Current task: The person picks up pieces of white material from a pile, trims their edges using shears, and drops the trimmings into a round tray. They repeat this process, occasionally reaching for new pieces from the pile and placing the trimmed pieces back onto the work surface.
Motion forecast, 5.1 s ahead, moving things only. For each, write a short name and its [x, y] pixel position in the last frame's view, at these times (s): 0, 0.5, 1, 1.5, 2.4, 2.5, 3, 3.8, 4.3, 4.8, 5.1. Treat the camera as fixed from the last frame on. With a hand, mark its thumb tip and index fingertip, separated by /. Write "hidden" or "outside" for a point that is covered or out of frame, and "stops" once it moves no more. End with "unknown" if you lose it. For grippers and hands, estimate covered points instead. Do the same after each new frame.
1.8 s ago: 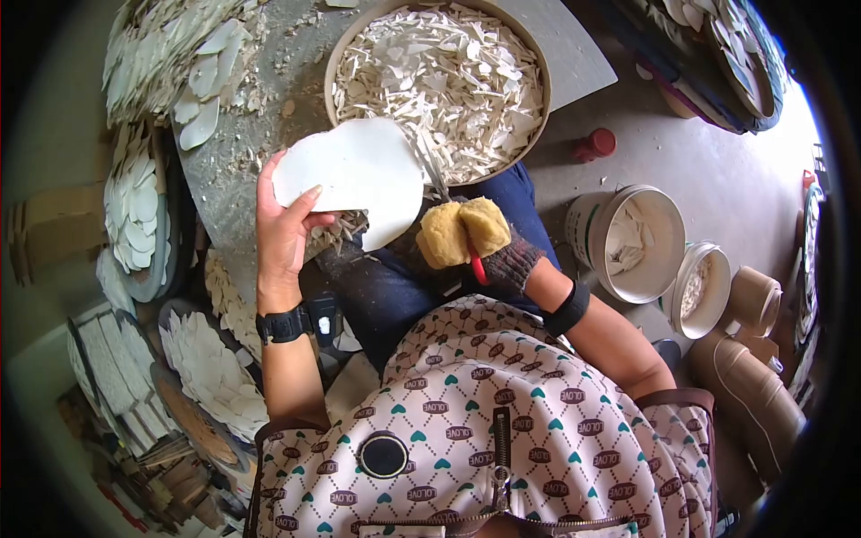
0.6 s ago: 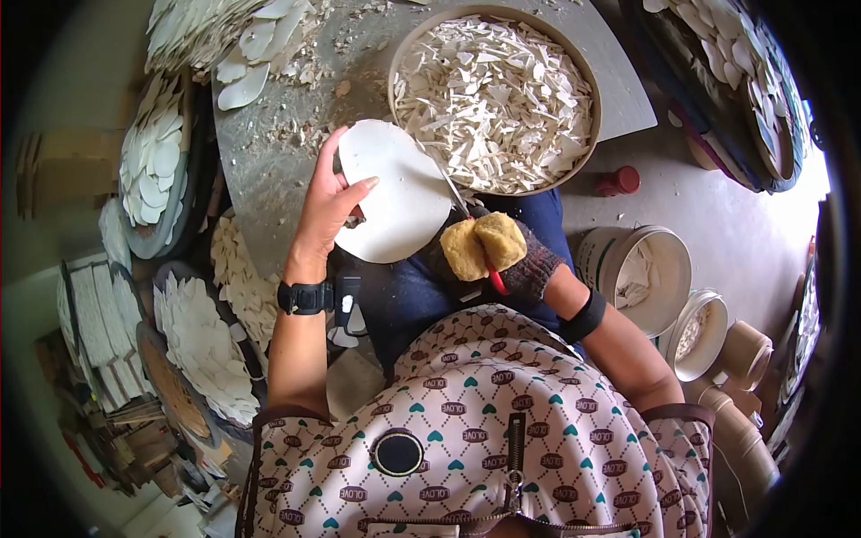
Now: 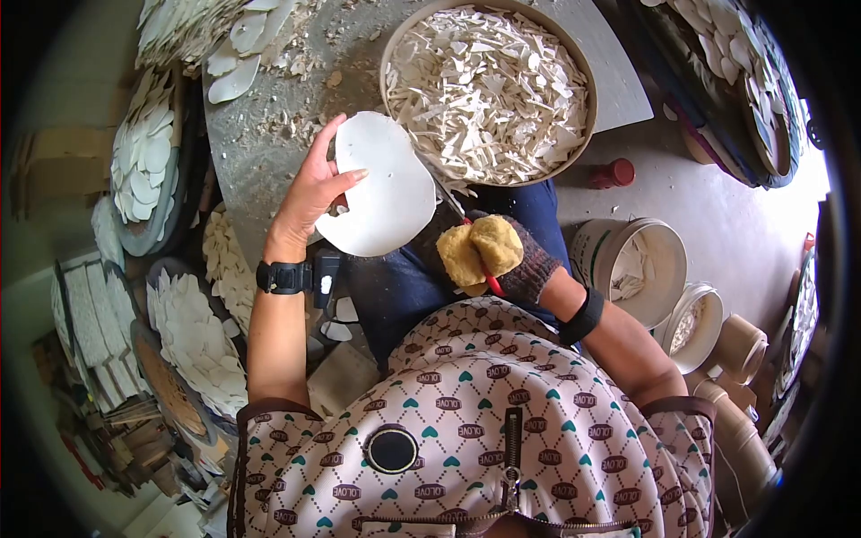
shears with yellow padded handles: [468, 223] [444, 226] [446, 221] [447, 218] [444, 230] [441, 233] [436, 255] [460, 292] [440, 247] [432, 228] [419, 223]
rounded white slice with notch: [381, 184] [318, 145] [339, 152] [371, 207] [365, 242] [358, 254] hidden hidden hidden hidden hidden
left hand: [361, 174]/[347, 125] [332, 185]/[356, 175] [353, 191]/[373, 179] [348, 192]/[331, 151] [355, 220]/[366, 178] [347, 229]/[359, 186] [117, 195]/[126, 180] [433, 161]/[430, 153] [260, 60]/[265, 58] outside outside
right hand: [471, 249]/[460, 239] [467, 248]/[444, 235] [463, 241]/[439, 229] [440, 259]/[435, 245] [448, 246]/[431, 252] [441, 257]/[430, 259] [441, 260]/[434, 261] [446, 290]/[440, 285] [434, 231]/[425, 239] [434, 172]/[427, 183] [450, 140]/[445, 149]

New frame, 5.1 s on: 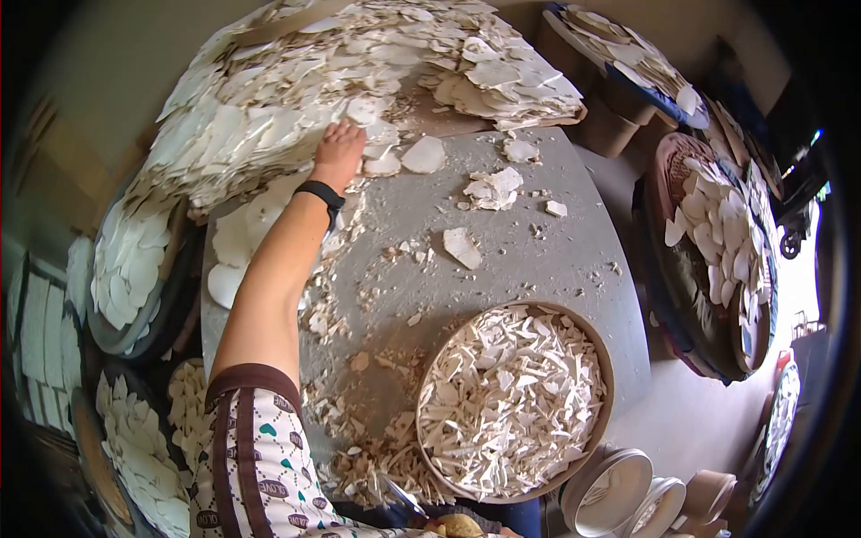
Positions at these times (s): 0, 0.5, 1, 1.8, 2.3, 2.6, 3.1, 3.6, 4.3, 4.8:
shears with yellow padded handles: [428, 521] [427, 507] [424, 506] [421, 505] [427, 511] [426, 509] [430, 505] [440, 517] outside outside
small white slice with brown edge: [365, 110] [365, 110] [365, 110] [375, 107] [382, 162] [404, 253] [372, 356] [372, 356] [372, 356] [356, 377]
large white slice with concave edge: hidden hidden hidden hidden hidden [327, 223] [280, 318] [298, 369] stops
large jagged white slice: hidden hidden hidden hidden hidden [411, 231] [383, 293] stops
broad irregular white slice: hidden hidden hidden hidden hidden [352, 197] [339, 238] stops
left hand: [352, 145]/[360, 136] [346, 146]/[372, 125] [357, 150]/[399, 134] [370, 136]/[385, 125] [345, 199]/[375, 189] [355, 288]/[383, 294] [283, 393]/[303, 400] [320, 456]/[330, 438] [355, 399]/[349, 387] [340, 403]/[333, 395]
right hand: [467, 446]/[460, 454] [468, 423]/[463, 431] [467, 423]/[464, 430] [467, 424]/[468, 432] [467, 434]/[470, 442] [457, 458]/[462, 467] [429, 524]/[424, 522] [439, 529]/[428, 525] outside outside

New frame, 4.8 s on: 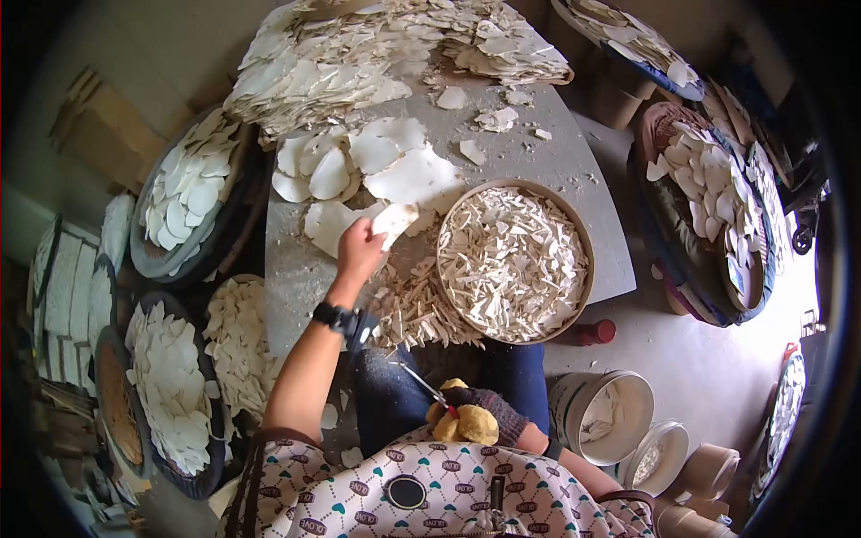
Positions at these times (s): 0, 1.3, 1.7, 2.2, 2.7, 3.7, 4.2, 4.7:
shears with yellow padded handles: [447, 405] [395, 396] [425, 363] [438, 356] [430, 362] [412, 404] [415, 409] [412, 413]
small white slice with brown edge: [394, 222] [304, 355] [405, 310] [409, 322] [394, 317] [327, 339] [297, 348] hidden
left hand: [382, 237]/[377, 232] [302, 380]/[289, 367] [389, 332]/[380, 310] [407, 327]/[404, 312] [390, 319]/[384, 306] [333, 324]/[335, 307] [294, 360]/[293, 350] [257, 381]/[258, 369]
right hand: [454, 394]/[444, 404] [408, 404]/[393, 407] [426, 376]/[417, 366] [439, 364]/[426, 361] [421, 391]/[418, 377] [417, 429]/[406, 410] [423, 431]/[411, 416] [414, 424]/[406, 414]

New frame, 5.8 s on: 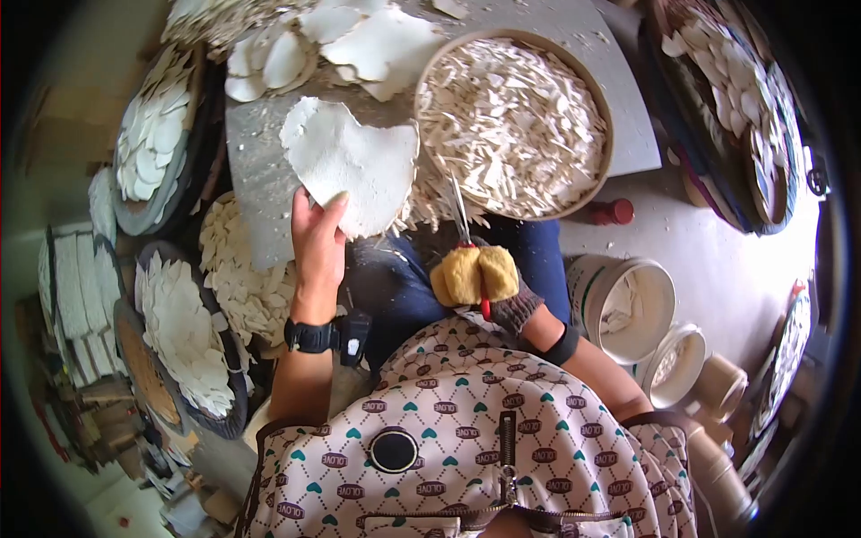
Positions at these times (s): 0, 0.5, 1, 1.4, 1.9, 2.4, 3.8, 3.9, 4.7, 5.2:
shears with yellow padded handles: [468, 247] [517, 237] [517, 248] [520, 249] [530, 233] [507, 232] [505, 224] [510, 224] [494, 242] [507, 227]
large white slice with concave edge: [350, 161] [443, 161] [469, 152] [472, 156] [473, 202] [432, 179] [440, 196] [434, 189] [416, 159] [451, 207]
left hand: [342, 196]/[330, 173] [429, 192]/[411, 151] [457, 174]/[441, 122] [457, 185]/[444, 129] [440, 225]/[450, 165] [402, 218]/[355, 184] [410, 212]/[372, 149] [402, 204]/[364, 149] [411, 184]/[395, 153] [439, 234]/[423, 187]
right hand: [483, 251]/[464, 258] [522, 253]/[508, 239] [512, 273]/[505, 258] [516, 267]/[507, 256] [525, 273]/[518, 246] [491, 262]/[486, 250] [489, 250]/[485, 237] [500, 252]/[490, 240] [484, 265]/[473, 255] [486, 253]/[483, 237]

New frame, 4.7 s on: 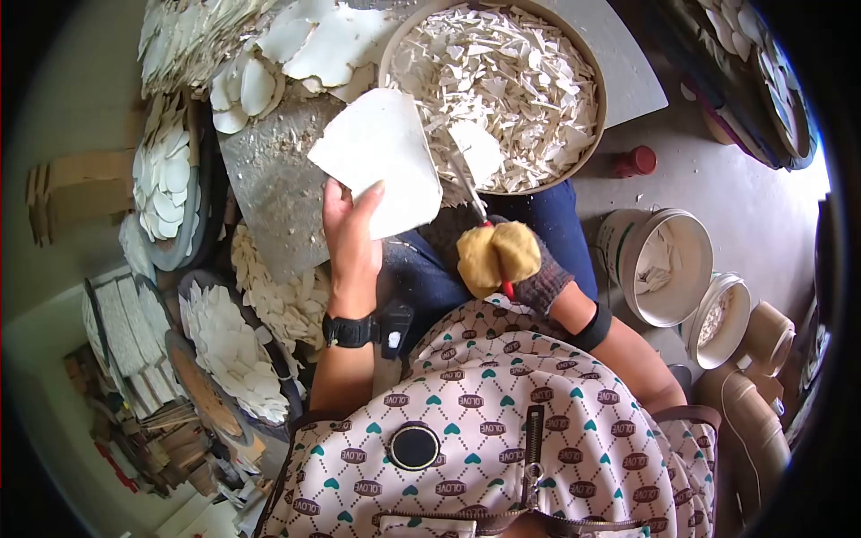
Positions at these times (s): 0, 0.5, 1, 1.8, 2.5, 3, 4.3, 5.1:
shears with yellow padded handles: [487, 225] [497, 206] [495, 214] [465, 223] [450, 233] [456, 234] [486, 227] [485, 227]
large white slice with concave edge: [381, 159] [424, 200] [399, 182] [375, 190] [364, 207] [374, 221] [377, 218] [387, 168]
left hand: [379, 186]/[361, 157] [414, 232]/[393, 186] [383, 216]/[341, 189] [346, 220]/[307, 188] [332, 230]/[306, 192] [344, 238]/[320, 193] [329, 226]/[305, 190] [387, 208]/[378, 175]
right hand: [480, 251]/[468, 241] [480, 238]/[473, 222] [487, 240]/[472, 234] [460, 260]/[449, 245] [444, 270]/[436, 258] [453, 259]/[446, 250] [486, 262]/[472, 240] [497, 241]/[476, 236]

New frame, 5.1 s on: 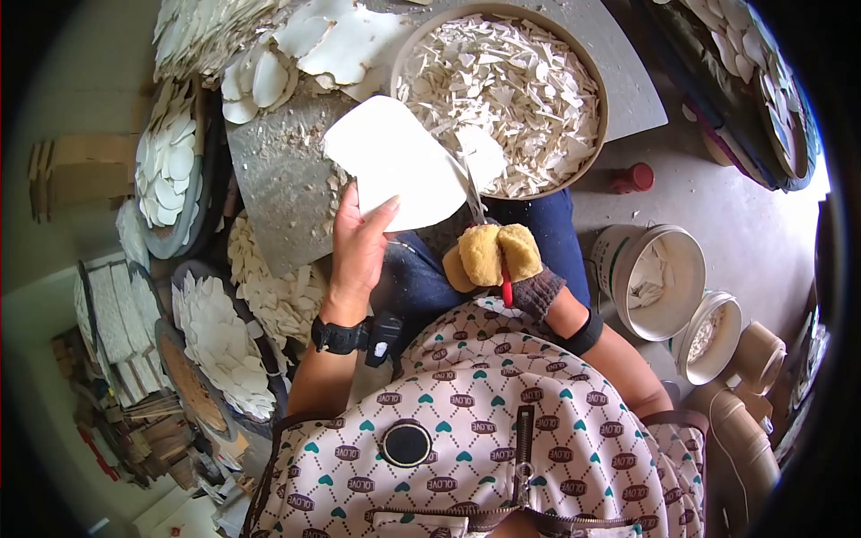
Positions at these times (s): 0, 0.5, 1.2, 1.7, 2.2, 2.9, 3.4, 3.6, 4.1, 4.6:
shears with yellow padded handles: [486, 227] [490, 237] [473, 294] [482, 288] [455, 227] [498, 219] [495, 218] [497, 213] [505, 213] [472, 236]
large white slice with concave edge: [396, 164] [241, 186] hidden hidden hidden hidden hidden hidden hidden hidden
small angular white offcut: [482, 156] [482, 156] [482, 156] [455, 144] [402, 183] [448, 177] [443, 160] [459, 166] [462, 177] [366, 215]
left hand: [394, 202]/[386, 171] [212, 202]/[232, 194] [427, 159]/[433, 150] [458, 148]/[448, 132] [390, 194]/[376, 174] [444, 175]/[443, 154] [445, 158]/[428, 128] [460, 162]/[448, 130] [465, 167]/[464, 144] [347, 209]/[354, 197]
right hand: [497, 242]/[476, 236] [509, 239]/[484, 241] [469, 303]/[462, 296] [473, 303]/[468, 286] [469, 245]/[454, 237] [497, 238]/[483, 223] [484, 251]/[473, 237] [483, 247]/[478, 232] [493, 237]/[484, 230] [469, 270]/[464, 251]

